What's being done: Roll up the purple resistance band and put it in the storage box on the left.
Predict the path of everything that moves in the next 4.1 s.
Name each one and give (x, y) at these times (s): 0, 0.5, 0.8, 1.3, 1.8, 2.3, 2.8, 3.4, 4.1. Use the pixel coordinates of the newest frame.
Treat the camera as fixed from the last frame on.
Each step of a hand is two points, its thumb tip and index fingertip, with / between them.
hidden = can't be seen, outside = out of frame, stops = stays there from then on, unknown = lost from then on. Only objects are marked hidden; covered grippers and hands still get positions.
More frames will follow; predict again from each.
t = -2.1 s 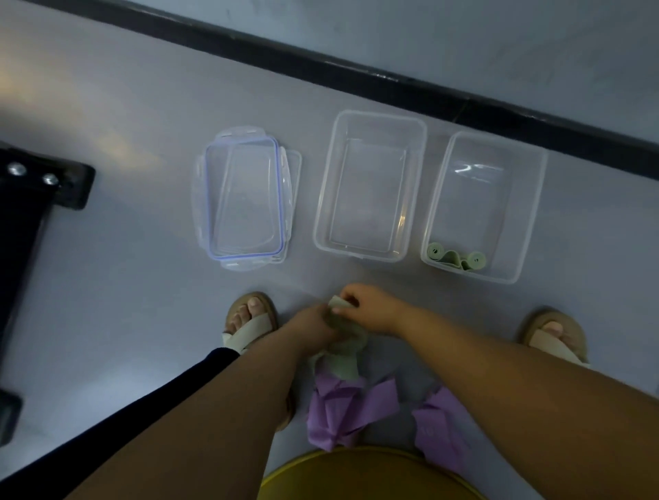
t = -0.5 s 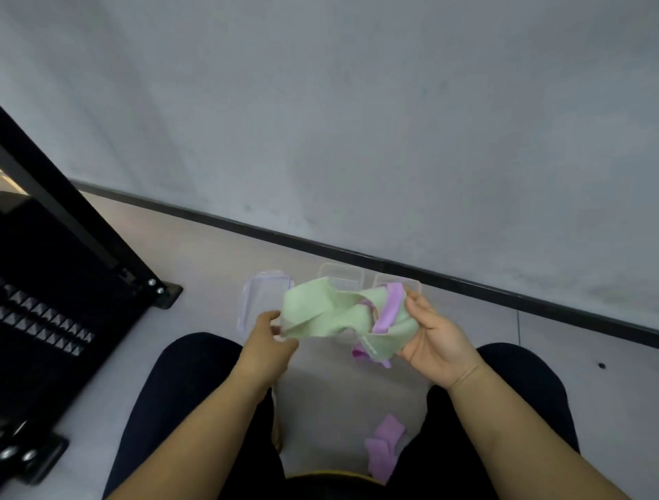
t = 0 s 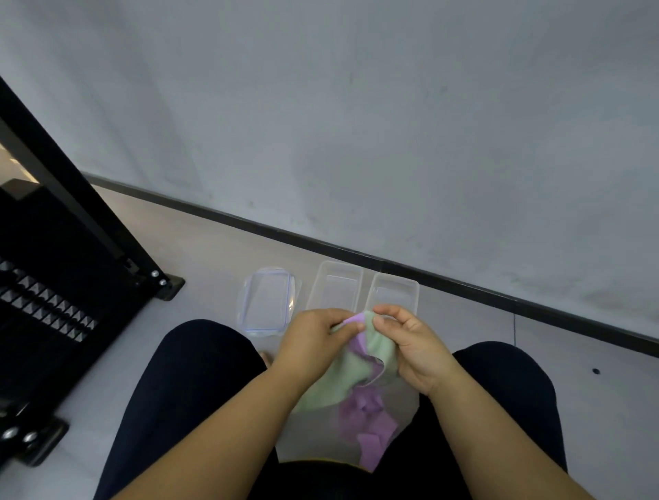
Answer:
light green resistance band: (348, 366) (350, 340) (344, 320) (342, 344) (345, 350) (376, 353) (367, 344) (372, 348) (321, 343)
purple resistance band: (360, 366) (352, 337) (334, 310) (328, 309) (306, 336) (291, 361) (349, 366) (357, 396) (337, 414)
left hand: (359, 319)/(362, 323) (320, 291)/(334, 300) (273, 267)/(297, 279) (307, 271)/(326, 282) (264, 302)/(277, 317) (264, 311)/(267, 310) (327, 348)/(340, 346) (350, 318)/(375, 319) (320, 289)/(325, 302)
right hand: (369, 322)/(369, 314) (375, 318)/(374, 323) (396, 321)/(395, 323) (358, 322)/(357, 327) (389, 302)/(367, 314) (393, 310)/(389, 307) (364, 330)/(356, 329) (343, 307)/(334, 320) (367, 373)/(367, 342)

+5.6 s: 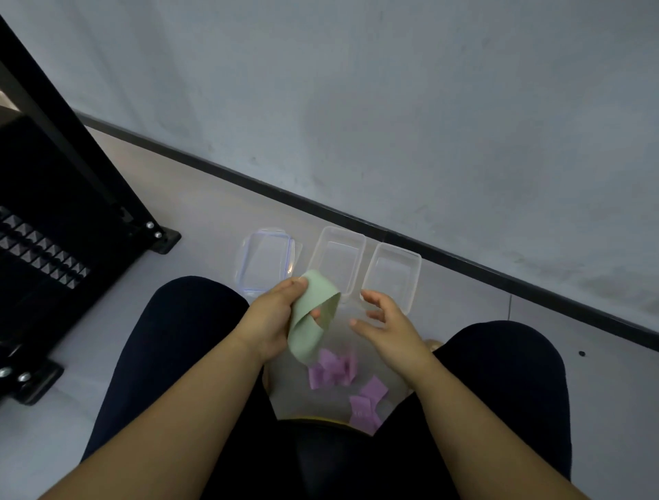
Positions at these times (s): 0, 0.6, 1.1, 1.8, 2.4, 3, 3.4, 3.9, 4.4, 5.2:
light green resistance band: (312, 314) (346, 236) (368, 218) (378, 187) (379, 195) (389, 208) (378, 193) stops
left hand: (307, 280)/(318, 285) (328, 191)/(334, 204) (349, 213)/(343, 220) (331, 173)/(335, 180) (326, 190)/(332, 201) (386, 177)/(392, 192) (380, 176)/(380, 179) (380, 177)/(379, 180) (373, 180)/(376, 177) (372, 178)/(374, 172)
right hand: (348, 316)/(356, 289) (374, 213)/(378, 219) (394, 174)/(389, 190) (442, 172)/(436, 171) (431, 169)/(434, 176) (381, 181)/(385, 191) (397, 175)/(393, 178) (388, 176)/(385, 176) (382, 177)/(380, 170) (386, 176)/(381, 168)

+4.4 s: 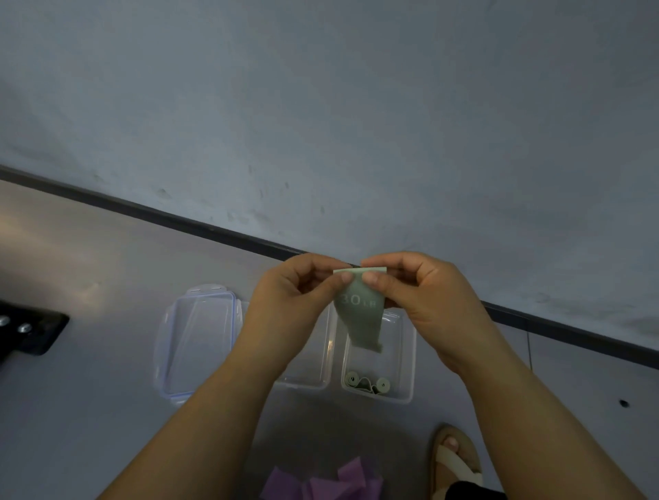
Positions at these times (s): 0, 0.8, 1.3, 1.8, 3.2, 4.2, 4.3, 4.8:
light green resistance band: (360, 306) (356, 312) (358, 315) (350, 309) (350, 309) (353, 313) (351, 313) (342, 308)
right hand: (364, 271)/(359, 262) (371, 270)/(360, 259) (374, 276)/(360, 279) (372, 277)/(357, 269) (354, 284)/(353, 266) (363, 280)/(353, 263) (361, 278)/(354, 262) (354, 282)/(348, 259)

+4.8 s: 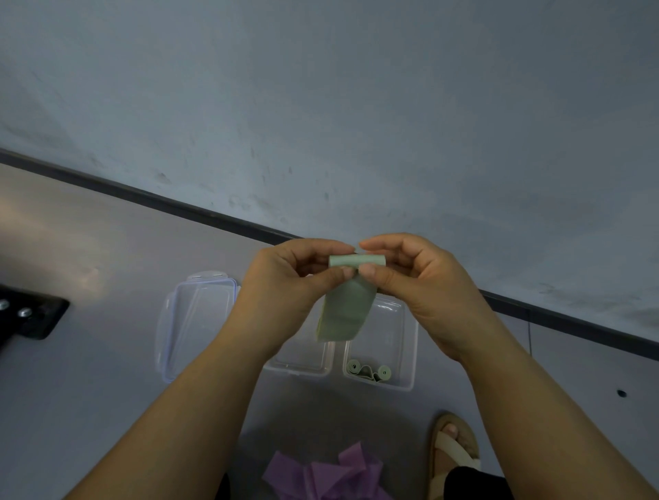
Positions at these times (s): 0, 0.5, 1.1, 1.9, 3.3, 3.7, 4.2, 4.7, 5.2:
light green resistance band: (351, 295) (357, 290) (348, 292) (349, 363) (362, 290) (356, 287) (356, 292) stops
left hand: (351, 270)/(354, 249) (356, 275)/(353, 244) (349, 272)/(355, 254) (362, 352)/(376, 343) (352, 275)/(358, 244) (353, 268)/(357, 251) (352, 275)/(356, 249) (355, 270)/(357, 256) (355, 278)/(353, 254)
right hand: (364, 268)/(358, 244) (371, 269)/(363, 248) (364, 288)/(361, 260) (363, 397)/(333, 328) (368, 264)/(367, 246) (364, 273)/(364, 251) (366, 259)/(357, 258) (361, 276)/(358, 251) (368, 261)/(355, 265)

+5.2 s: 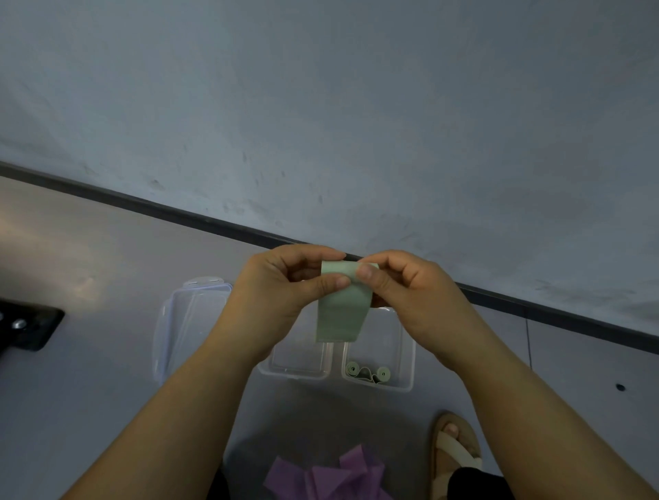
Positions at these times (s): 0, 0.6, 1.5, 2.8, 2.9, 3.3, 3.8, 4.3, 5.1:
light green resistance band: (345, 298) (345, 298) (336, 302) (334, 356) (329, 352) (336, 295) (355, 300) (356, 300) (349, 296)
left hand: (347, 282)/(345, 257) (348, 279)/(350, 259) (353, 279)/(355, 278) (355, 333)/(362, 337) (352, 324)/(361, 328) (338, 285)/(349, 266) (352, 295)/(362, 257) (349, 276)/(355, 260) (345, 287)/(340, 250)
right hand: (360, 264)/(348, 268) (357, 281)/(352, 255) (353, 306)/(347, 266) (345, 383)/(316, 305) (345, 372)/(316, 295) (377, 262)/(347, 271) (368, 263)/(351, 262) (361, 284)/(359, 256) (366, 273)/(352, 262)

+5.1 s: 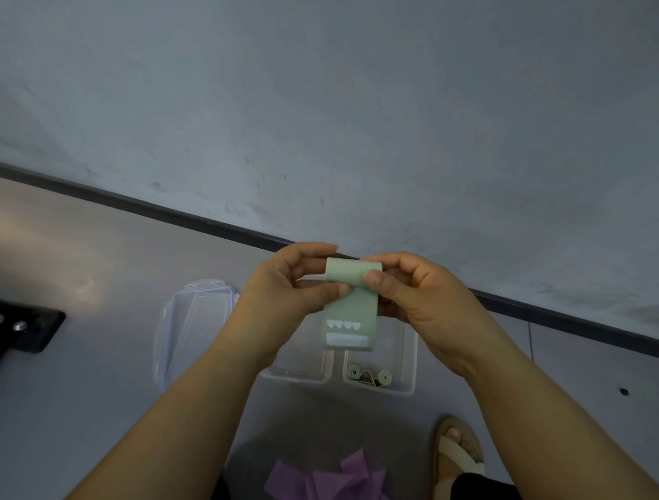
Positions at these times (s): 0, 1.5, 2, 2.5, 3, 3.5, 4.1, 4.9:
light green resistance band: (351, 300) (336, 359) (334, 348) (339, 350) (336, 335) (342, 288) (348, 295) (361, 295)
left hand: (347, 290)/(342, 254) (351, 346)/(363, 343) (352, 339)/(358, 340) (358, 346)/(361, 340) (353, 317)/(360, 322) (338, 279)/(351, 265) (338, 275)/(347, 271) (353, 305)/(359, 269)
right hand: (368, 277)/(355, 266) (351, 394)/(323, 312) (342, 392)/(322, 299) (347, 382)/(324, 307) (342, 367)/(327, 278) (374, 262)/(354, 275) (357, 280)/(359, 269) (365, 273)/(355, 277)

